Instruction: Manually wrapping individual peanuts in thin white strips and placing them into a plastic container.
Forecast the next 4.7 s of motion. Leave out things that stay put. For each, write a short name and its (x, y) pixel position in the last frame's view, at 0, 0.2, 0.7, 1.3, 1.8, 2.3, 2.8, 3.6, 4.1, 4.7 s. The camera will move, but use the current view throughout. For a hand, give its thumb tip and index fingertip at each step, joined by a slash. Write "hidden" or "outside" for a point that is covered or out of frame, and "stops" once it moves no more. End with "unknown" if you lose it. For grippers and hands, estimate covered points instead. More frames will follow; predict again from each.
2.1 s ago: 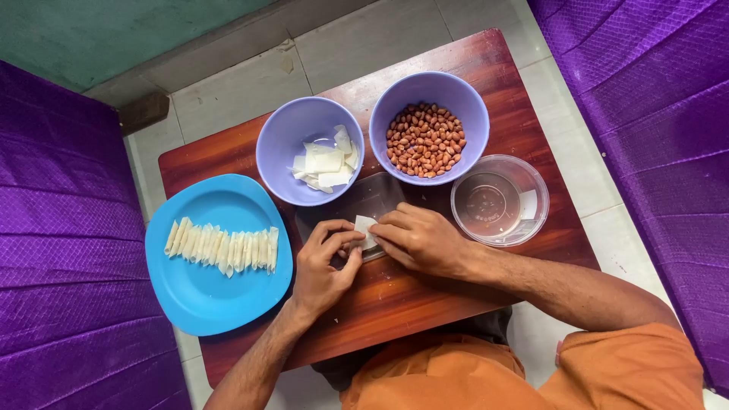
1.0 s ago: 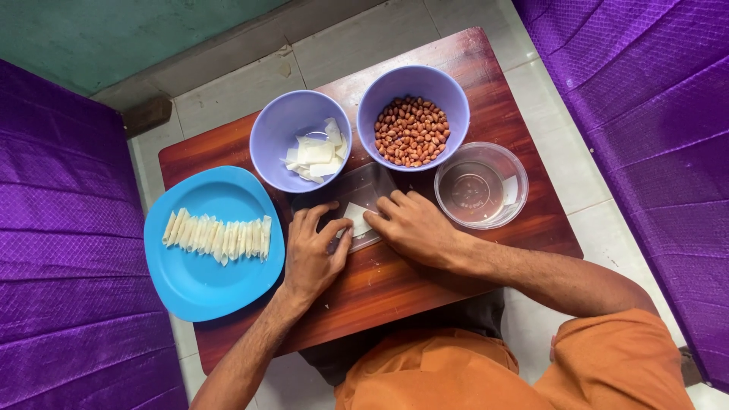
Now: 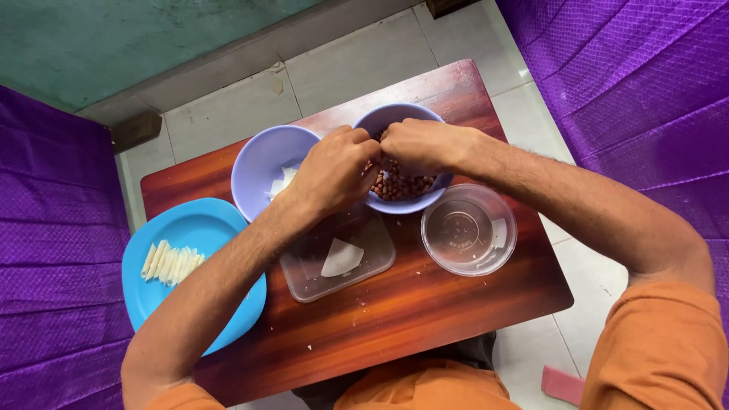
reddish-brown peanut: hidden hidden hidden hidden hidden hidden (378, 142) (346, 271) hidden hidden
left hand: (375, 166)/(369, 165) (375, 168)/(373, 170) (392, 165)/(386, 164) (378, 153)/(378, 152) (376, 154)/(376, 148) (377, 157)/(378, 151) (383, 142)/(364, 140) (352, 278)/(348, 272) (342, 269)/(337, 263) (340, 266)/(340, 262)
right hand: (410, 166)/(397, 161) (413, 150)/(400, 152) (421, 149)/(415, 152) (418, 148)/(409, 153) (410, 138)/(406, 142) (409, 131)/(407, 131) (388, 144)/(377, 136) (356, 269)/(355, 268) (350, 259)/(348, 255) (352, 260)/(347, 255)

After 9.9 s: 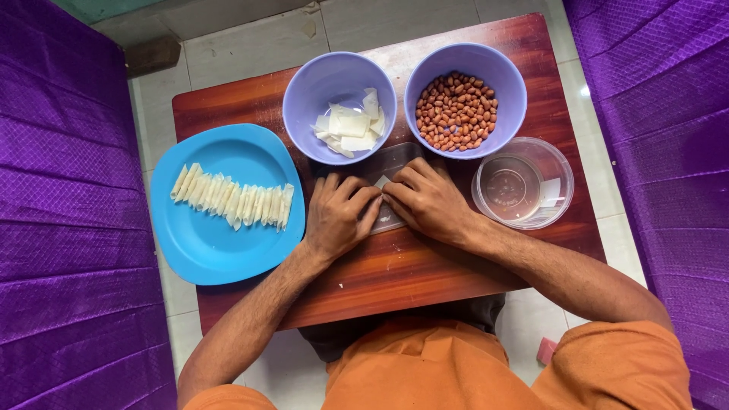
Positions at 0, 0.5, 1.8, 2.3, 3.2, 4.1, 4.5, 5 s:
thin white wrapper sheet: (382, 184) (382, 184) (384, 188) (379, 191) (385, 195) (375, 207) (366, 207) (373, 203)
left hand: (377, 195)/(376, 193) (378, 195)/(377, 190) (378, 197)/(381, 192) (377, 197)/(383, 180) (382, 197)/(387, 184) (379, 211)/(378, 189) stops
right hand: (389, 194)/(387, 189) (390, 193)/(388, 188) (393, 193)/(389, 188) (392, 190)/(391, 189) (390, 196)/(388, 192) (389, 210)/(380, 215) (386, 206)/(380, 220) (413, 209)/(408, 174)

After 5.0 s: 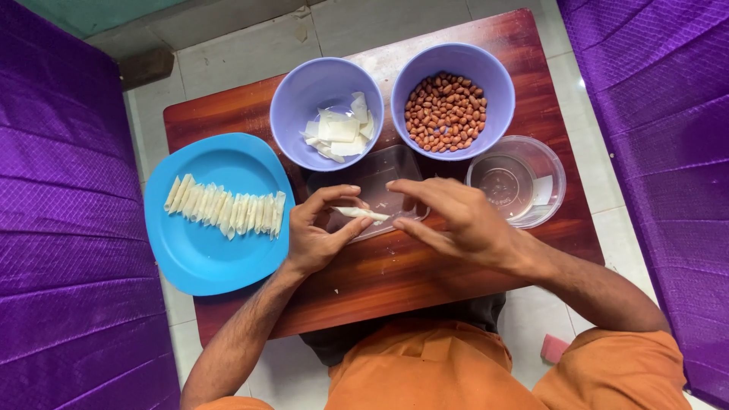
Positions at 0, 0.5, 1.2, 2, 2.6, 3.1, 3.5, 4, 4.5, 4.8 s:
thin white wrapper sheet: (361, 213) (376, 212) (372, 213) (362, 214) (350, 217) (350, 217) (351, 217) (353, 217) stops
right hand: (400, 219)/(393, 184) (473, 208)/(492, 149) (472, 211)/(488, 160) (400, 202)/(384, 208) (372, 216)/(366, 203) (374, 218)/(369, 214) (375, 221)/(370, 217) (373, 233)/(370, 222) (373, 228)/(369, 211) (372, 225)/(367, 211)

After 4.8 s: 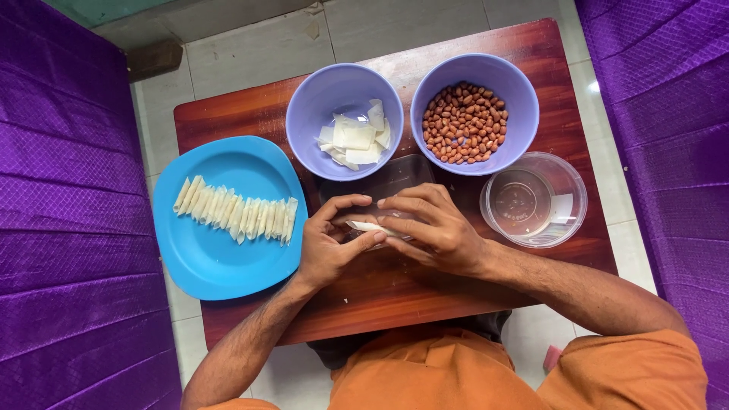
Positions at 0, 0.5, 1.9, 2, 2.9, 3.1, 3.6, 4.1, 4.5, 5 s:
left hand: (385, 237)/(370, 200) (388, 239)/(378, 215) (382, 241)/(382, 238) (384, 242)/(382, 236) (384, 242)/(384, 228) (382, 241)/(382, 231) (374, 232)/(375, 225) (380, 235)/(380, 226) (390, 244)/(389, 236) (387, 242)/(384, 235)

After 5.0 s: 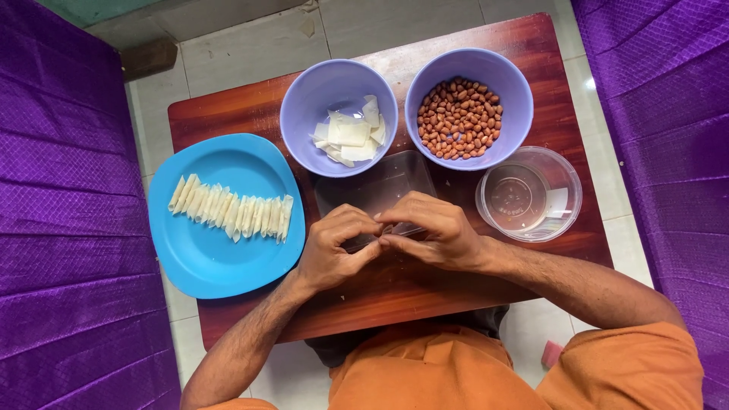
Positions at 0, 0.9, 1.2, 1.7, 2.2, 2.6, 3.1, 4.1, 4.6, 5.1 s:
thin white wrapper sheet: hidden (369, 222) (365, 219) (364, 220) (363, 220) (363, 220) (363, 221) (367, 225) (373, 234) (382, 253)
left hand: (385, 241)/(382, 234) (378, 234)/(373, 224) (374, 231)/(373, 219) (376, 232)/(372, 218) (374, 231)/(371, 217) (376, 232)/(372, 216) (373, 233)/(370, 219) (377, 234)/(375, 222) (382, 238)/(380, 226) (380, 257)/(381, 253)
right hand: (381, 233)/(377, 220) (382, 233)/(379, 211) (384, 227)/(380, 218) (385, 227)/(383, 216) (386, 227)/(381, 220) (387, 228)/(385, 221) (386, 229)/(384, 221) (385, 231)/(379, 217) (386, 233)/(381, 217) (385, 253)/(377, 240)

